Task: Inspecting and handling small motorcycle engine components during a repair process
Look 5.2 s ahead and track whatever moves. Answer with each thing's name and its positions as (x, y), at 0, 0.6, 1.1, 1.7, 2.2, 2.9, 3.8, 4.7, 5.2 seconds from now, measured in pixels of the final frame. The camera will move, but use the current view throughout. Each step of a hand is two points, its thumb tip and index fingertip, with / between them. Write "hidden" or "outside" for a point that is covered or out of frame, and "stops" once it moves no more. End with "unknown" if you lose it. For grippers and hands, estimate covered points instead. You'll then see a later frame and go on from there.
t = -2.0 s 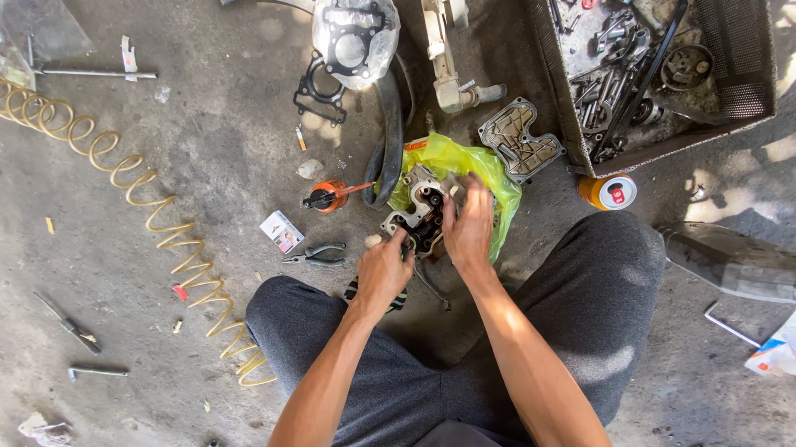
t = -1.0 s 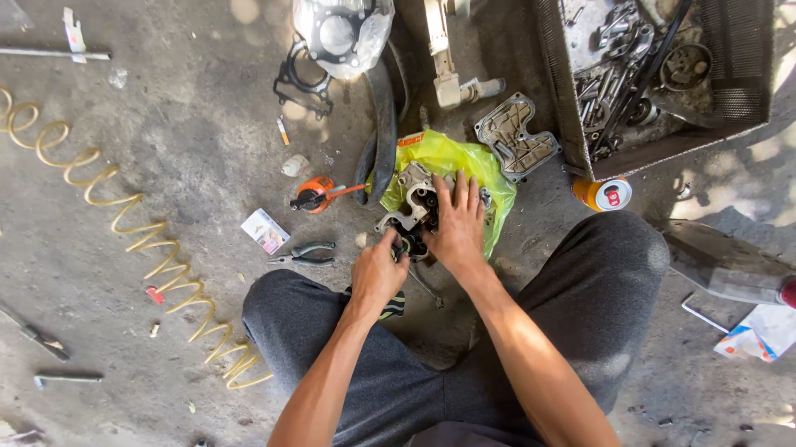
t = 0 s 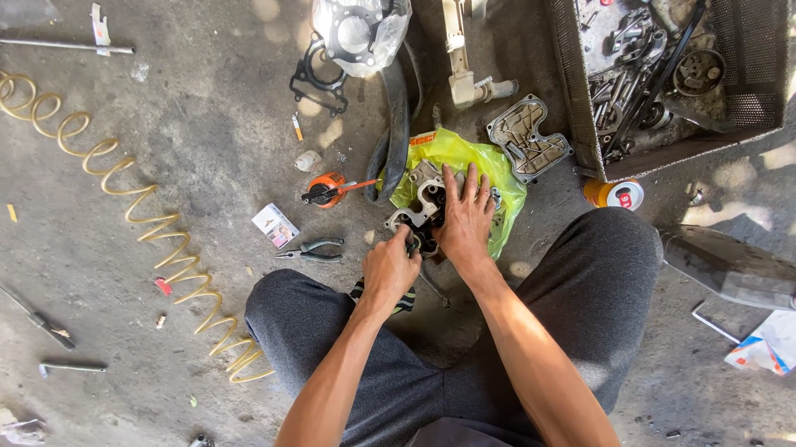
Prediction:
dark green striped rag: (388, 293) (392, 294) (392, 295) (393, 293) (394, 290) (413, 286) (424, 258) (427, 270) (433, 280)
left hand: (418, 254)/(413, 245) (419, 255)/(414, 246) (418, 256)/(413, 248) (418, 260)/(417, 250) (421, 260)/(419, 249) (420, 263)/(417, 247) (434, 270)/(428, 255) (428, 253)/(423, 245) (420, 243)/(411, 243)
right hand: (437, 232)/(449, 165) (433, 234)/(450, 167) (433, 232)/(451, 166) (433, 235)/(452, 168) (434, 234)/(452, 168) (438, 173)/(457, 156) (436, 174)/(449, 177) (439, 179)/(452, 183) (440, 174)/(457, 179)

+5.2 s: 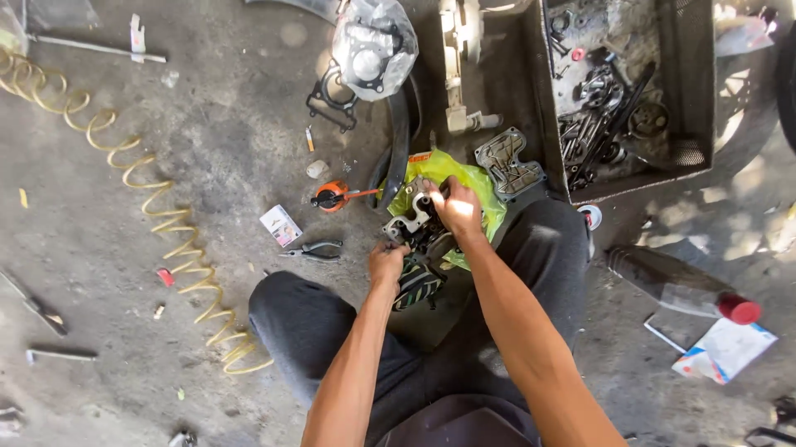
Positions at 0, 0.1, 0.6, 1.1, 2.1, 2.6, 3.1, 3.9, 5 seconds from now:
metal engine cylinder head: (422, 220) (421, 219) (427, 216) (427, 215) (422, 223) (422, 223) (419, 222) (426, 217) (433, 236)
dark green striped rag: (417, 283) (416, 283) (398, 288) (400, 282) (397, 263) (381, 250) (378, 289) (404, 285) (436, 298)
left hand: (405, 248)/(397, 248) (407, 249)/(399, 249) (402, 256)/(392, 250) (418, 250)/(413, 244) (424, 261)/(420, 254) (412, 254)/(415, 254) (400, 264)/(399, 246) (416, 255)/(412, 245) (428, 280)/(420, 281)
right hand: (428, 186)/(442, 192) (427, 186)/(443, 192) (433, 176)/(449, 185) (433, 176)/(448, 188) (433, 190)/(446, 192) (432, 186)/(449, 195) (426, 179)/(446, 189) (431, 181)/(449, 191) (441, 218)/(456, 213)

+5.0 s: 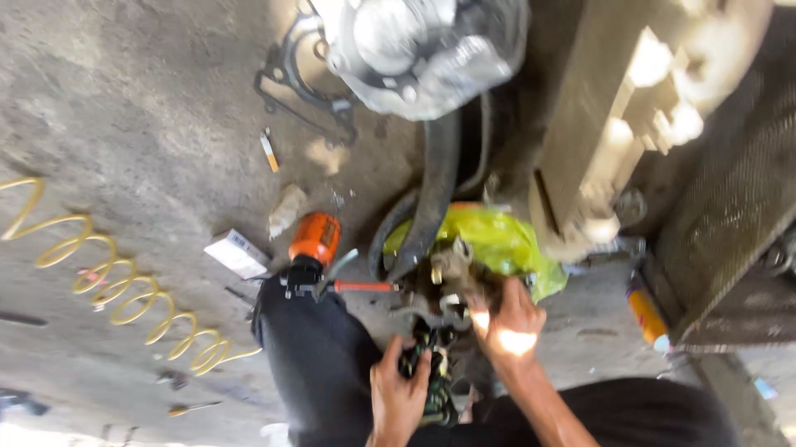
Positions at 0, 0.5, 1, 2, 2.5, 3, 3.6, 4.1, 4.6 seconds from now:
metal engine cylinder head: (448, 296) (484, 321) (464, 324) (453, 283) (457, 297) (466, 305) (477, 344) (466, 300) (461, 306)
dark green striped rag: (432, 387) hidden hidden (414, 397) (396, 373) (424, 372) (431, 399) (420, 341) (415, 361)
right hand: (467, 287)/(492, 276) (522, 315)/(521, 311) (485, 307)/(501, 290) (480, 244)/(502, 248) (480, 266)/(505, 254) (479, 308)/(508, 262) (506, 348)/(535, 305) (478, 307)/(517, 261) (474, 301)/(508, 255)

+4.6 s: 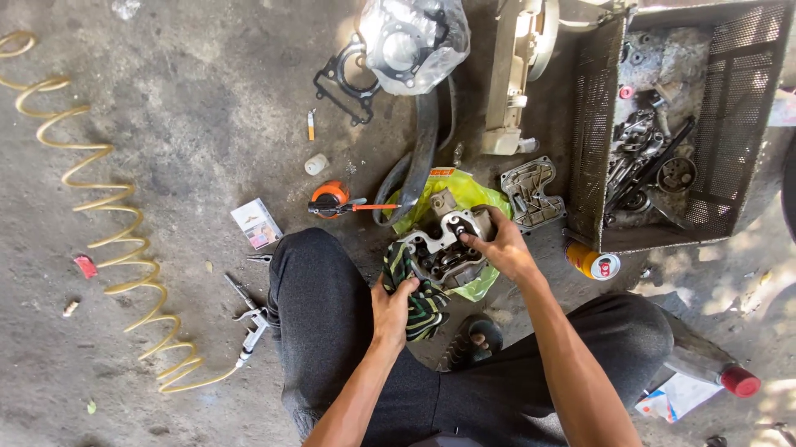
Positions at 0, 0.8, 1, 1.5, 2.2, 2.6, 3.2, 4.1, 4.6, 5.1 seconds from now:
metal engine cylinder head: (448, 245) (445, 239) (443, 241) (442, 236) (446, 224) (439, 222) (435, 229) (439, 223) (443, 223) (447, 219)
dark green striped rag: (418, 296) (415, 290) (410, 306) (415, 310) (431, 289) (429, 285) (433, 300) (431, 282) (429, 288) (424, 302)
left hand: (424, 282)/(412, 269) (420, 275)/(402, 265) (418, 281)/(397, 255) (421, 281)/(423, 268) (431, 272)/(426, 262) (427, 268)/(421, 261) (428, 274)/(424, 268) (424, 263)/(422, 259) (427, 244)/(391, 237) (428, 281)/(427, 255)
right hand: (457, 238)/(474, 209) (454, 235)/(470, 208) (457, 235)/(473, 205) (457, 204)/(475, 181) (453, 201)/(463, 203) (448, 201)/(460, 203) (447, 199)/(456, 198) (451, 200)/(461, 200) (456, 189)/(469, 190) (460, 180)/(473, 181)

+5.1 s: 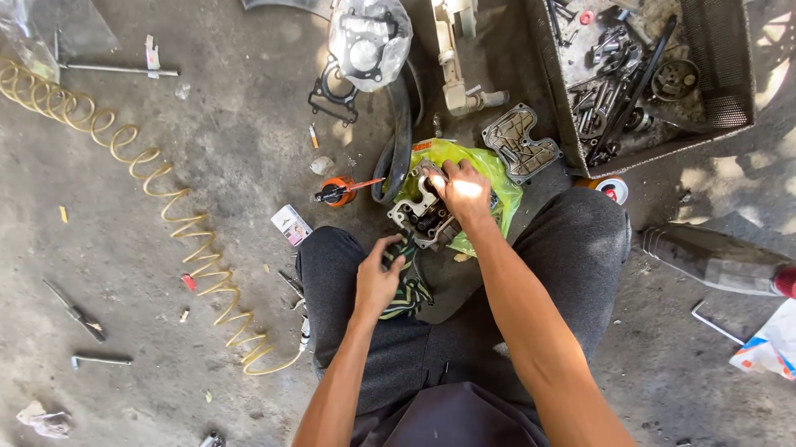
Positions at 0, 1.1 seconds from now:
dark green striped rag: (405, 279) (263, 390)
left hand: (406, 261)/(403, 239) (242, 379)/(240, 372)
right hand: (428, 172)/(446, 172) (449, 202)/(441, 196)

